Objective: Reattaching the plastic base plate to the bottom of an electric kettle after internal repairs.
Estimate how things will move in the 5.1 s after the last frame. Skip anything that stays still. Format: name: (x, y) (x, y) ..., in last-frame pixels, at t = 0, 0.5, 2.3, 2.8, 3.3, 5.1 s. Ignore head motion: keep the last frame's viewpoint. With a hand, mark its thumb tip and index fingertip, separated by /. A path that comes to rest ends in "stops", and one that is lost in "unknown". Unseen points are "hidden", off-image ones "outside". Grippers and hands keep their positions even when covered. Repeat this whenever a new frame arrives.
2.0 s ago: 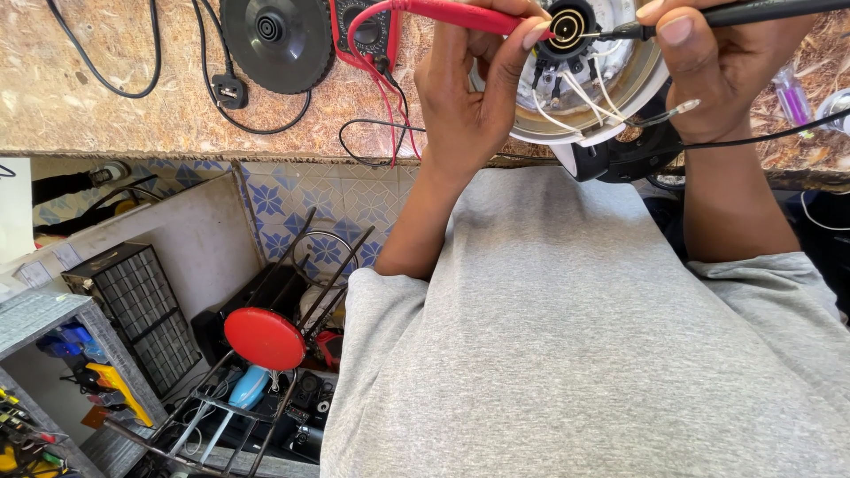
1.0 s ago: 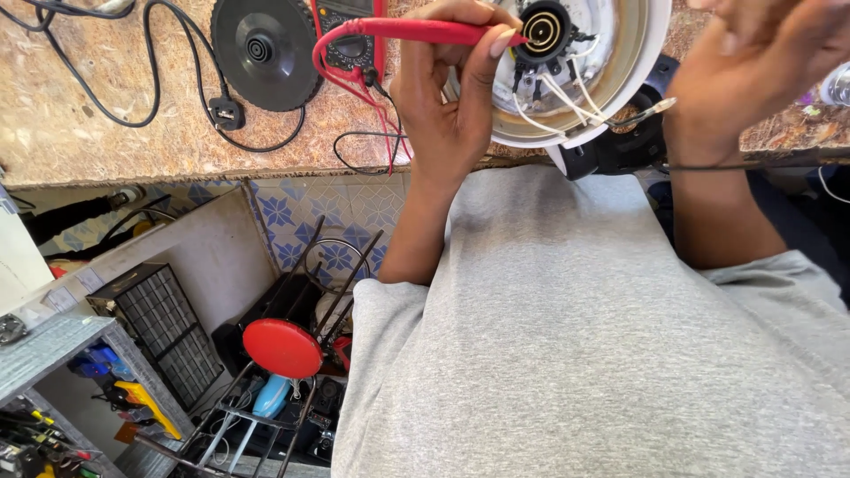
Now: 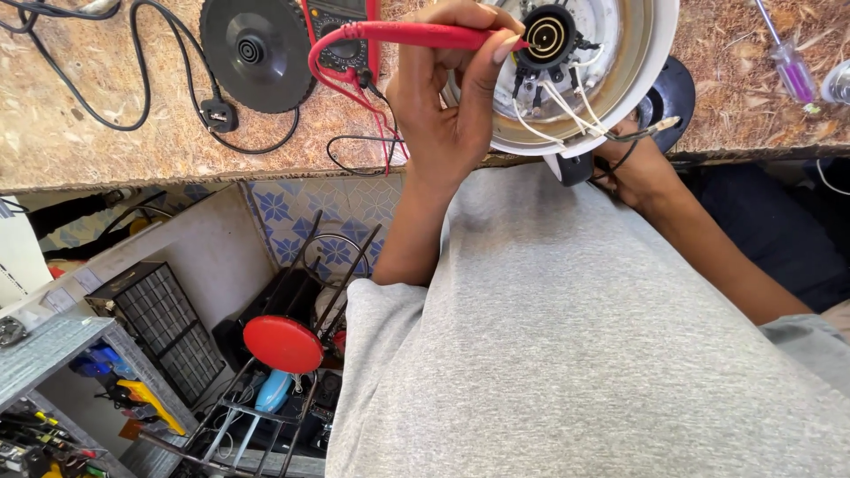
red multimeter probe: (445, 36) (444, 43) (445, 44) (422, 73) (396, 76) hidden
black multimeter probe: hidden hidden (701, 75) (690, 27) hidden hidden
black plastic base plate with centre hole: (661, 104) (661, 104) (661, 104) (661, 104) (641, 115) (519, 33)
left hand: (503, 40)/(486, 21) (503, 44)/(486, 26) (503, 52)/(486, 33) (452, 71)/(439, 58) (411, 84)/(409, 55) (468, 29)/outside
right hand: (577, 143)/(581, 135) (610, 102)/(604, 103) (635, 60)/(608, 47) outside/(664, 38) (664, 82)/(713, 70) outside

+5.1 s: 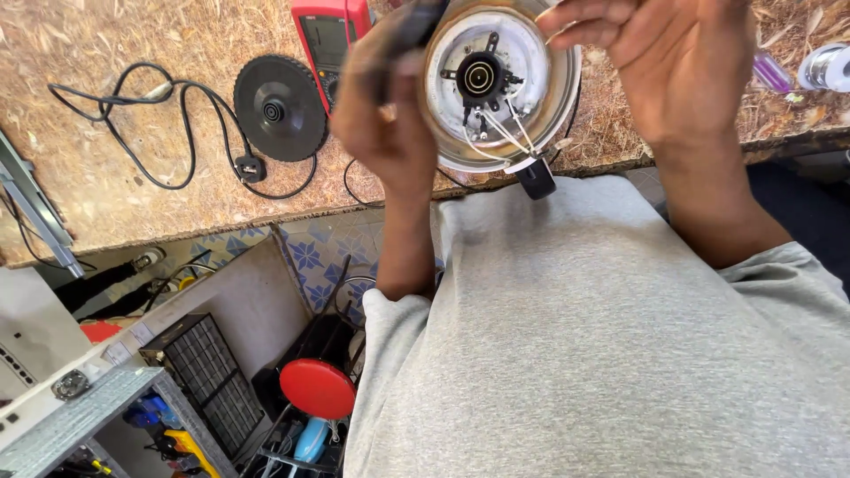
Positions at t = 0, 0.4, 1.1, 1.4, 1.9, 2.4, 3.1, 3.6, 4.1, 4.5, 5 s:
black plastic base plate with centre hole: (405, 40) (389, 10) (403, 50) (389, 62) (277, 90) (300, 126) (211, 143) (329, 116) (356, 111) (353, 132) (354, 120)
white electric kettle: (491, 80) (491, 80) (491, 80) (491, 80) (491, 80) (491, 80) (491, 80) (491, 80) (491, 80) (491, 80) (512, 99)
left hand: (407, 56)/(409, 26) (366, 47)/(338, 13) (298, 80)/(323, 19) (303, 87)/(308, 36) (242, 153)/(241, 106) (262, 147)/(248, 114) (232, 211)/(209, 162) (343, 139)/(333, 104) (394, 137)/(374, 99) (428, 109)/(419, 78) (333, 152)/(337, 116)
right hand: outside (540, 179)/(527, 134) (535, 178)/(532, 144) (568, 162)/(556, 144) (593, 132)/(576, 124) (601, 120)/(588, 124) (616, 112)/(600, 115) (692, 42)/(683, 55) (690, 39)/(709, 34) (580, 118)/(575, 127) (571, 174)/(549, 184)

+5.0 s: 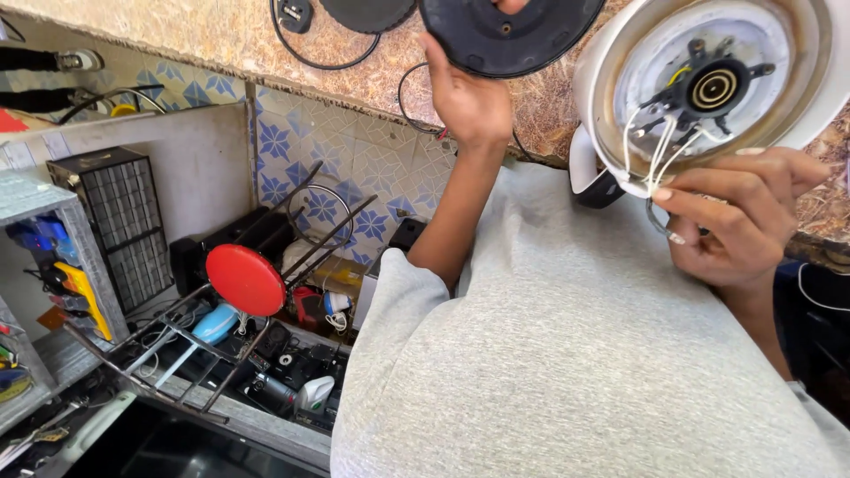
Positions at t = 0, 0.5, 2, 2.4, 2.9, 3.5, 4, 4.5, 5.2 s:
black plastic base plate with centre hole: (511, 16) outside outside (613, 1) (644, 18) outside outside (728, 9) (733, 17)
white electric kettle: (704, 86) (734, 83) (695, 38) stops
small red plastic strip: hidden hidden hidden outside (777, 20) (775, 28) (791, 25) (757, 70) (756, 60)
left hand: (423, 42)/(451, 0) (414, 33)/(486, 3) outside outside (577, 97)/(616, 53) (362, 110)/(503, 58) (583, 126)/(645, 10) (596, 146)/(669, 35) (615, 158)/(693, 48)
right hand: (689, 195)/(663, 195) (709, 189)/(676, 192) outside outside (775, 37)/(761, 16) (751, 44)/(729, 47) (770, 42)/outside (769, 97)/(817, 14) (762, 88)/(794, 61)

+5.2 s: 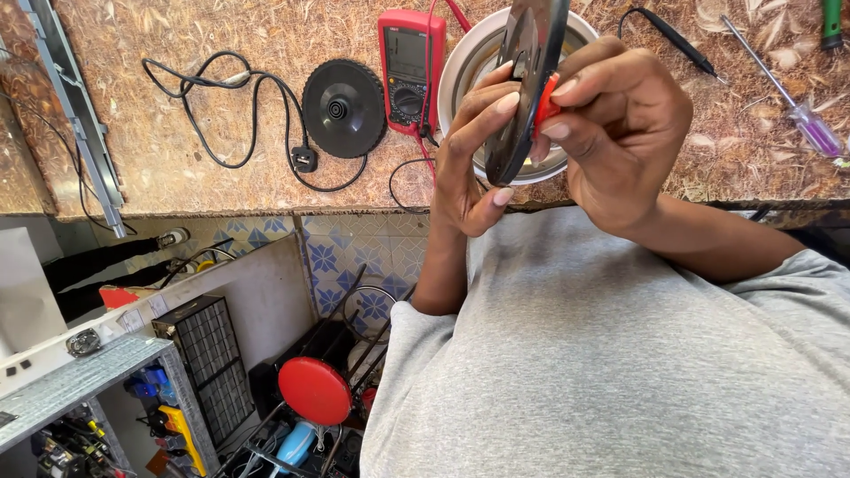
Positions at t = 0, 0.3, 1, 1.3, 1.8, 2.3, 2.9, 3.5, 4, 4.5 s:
small red plastic strip: (546, 105) (553, 103) (550, 105) (549, 105) (552, 105) (551, 106) (552, 110) (555, 93) (539, 90) (542, 86)
left hand: (502, 193)/(512, 110) (504, 193)/(516, 111) (503, 192)/(514, 114) (502, 192)/(513, 115) (500, 194)/(512, 115) (501, 194)/(513, 116) (502, 194)/(515, 118) (497, 187)/(517, 110) (482, 187)/(499, 110) (480, 186)/(501, 108)
right hand: (554, 120)/(575, 96) (561, 120)/(574, 92) (559, 118)/(571, 98) (556, 118)/(566, 99) (563, 120)/(570, 96) (558, 118)/(566, 95) (560, 118)/(569, 99) (558, 107)/(571, 85) (535, 103)/(556, 79) (539, 97)/(560, 75)

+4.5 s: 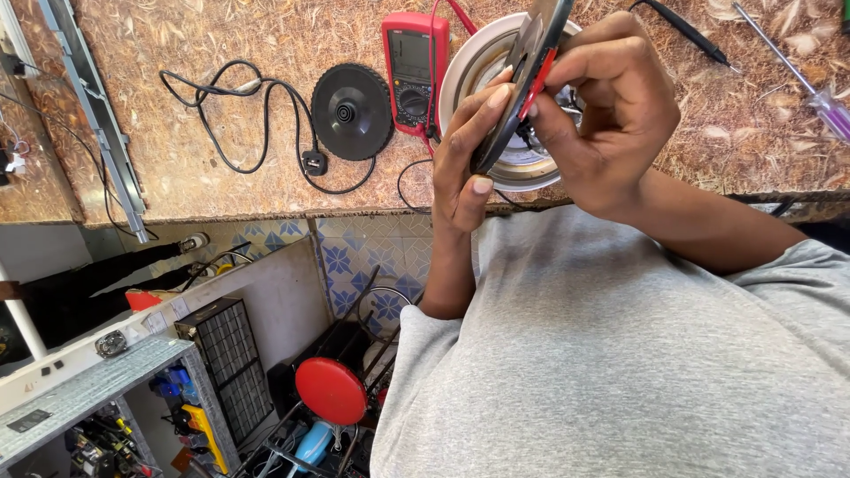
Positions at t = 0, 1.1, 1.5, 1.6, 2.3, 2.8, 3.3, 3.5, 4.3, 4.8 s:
black plastic base plate with centre hole: (522, 77) (481, 79) (476, 82) (480, 86) (488, 86) (490, 87) (498, 90) (504, 89) (494, 89) (490, 89)
small red plastic strip: (538, 82) (516, 72) (503, 70) (502, 67) (499, 74) (502, 72) (511, 73) (519, 76) (507, 82) (501, 82)
left hand: (481, 184)/(499, 105) (451, 173)/(455, 97) (450, 173)/(452, 100) (454, 175)/(457, 101) (462, 181)/(462, 108) (463, 184)/(466, 107) (475, 186)/(481, 106) (479, 188)/(489, 106) (466, 189)/(474, 109) (459, 187)/(465, 115)
right hand: (535, 94)/(557, 71) (518, 80)/(514, 68) (504, 77)/(512, 57) (502, 77)/(510, 61) (516, 80)/(519, 67) (520, 81)/(523, 65) (522, 80)/(529, 67) (530, 81)/(536, 68) (518, 90)/(527, 74) (500, 88)/(518, 75)

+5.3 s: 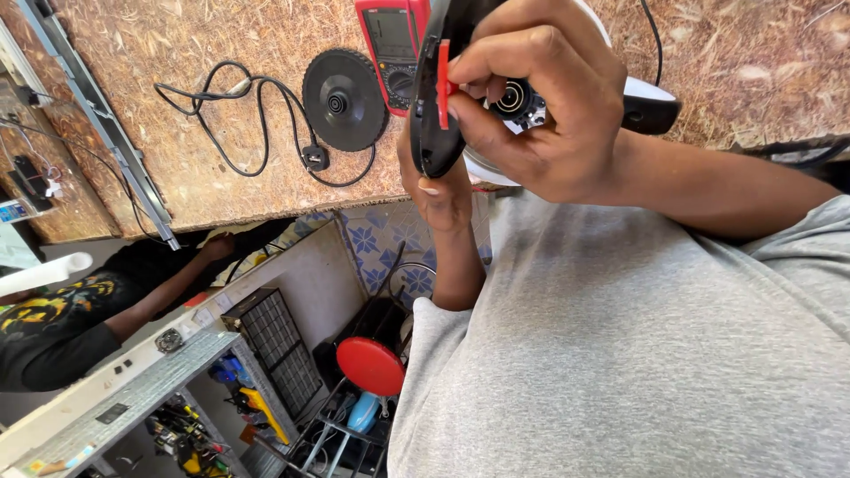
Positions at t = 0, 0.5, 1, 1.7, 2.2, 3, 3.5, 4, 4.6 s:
black plastic base plate with centre hole: (441, 86) (435, 85) (437, 88) (459, 79) (489, 78) (491, 89) (484, 91) (414, 74) (405, 100)
small red plastic strip: (444, 84) (439, 76) (433, 68) (462, 57) (519, 63) (529, 84) (522, 91) (350, 65) (365, 86)
left hand: (428, 188)/(425, 101) (425, 187)/(416, 108) (425, 187)/(418, 104) (458, 179)/(440, 100) (466, 183)/(480, 93) (457, 193)/(485, 103) (458, 194)/(481, 111) (391, 171)/(390, 97) (400, 199)/(399, 100)
right hand: (449, 84)/(460, 68) (448, 71)/(455, 59) (439, 68)/(452, 62) (461, 57)/(477, 50) (515, 66)/(533, 24) (539, 48)/(515, 27) (548, 50)/(513, 48) (594, 72)/(578, 32) (524, 131)/(500, 115)

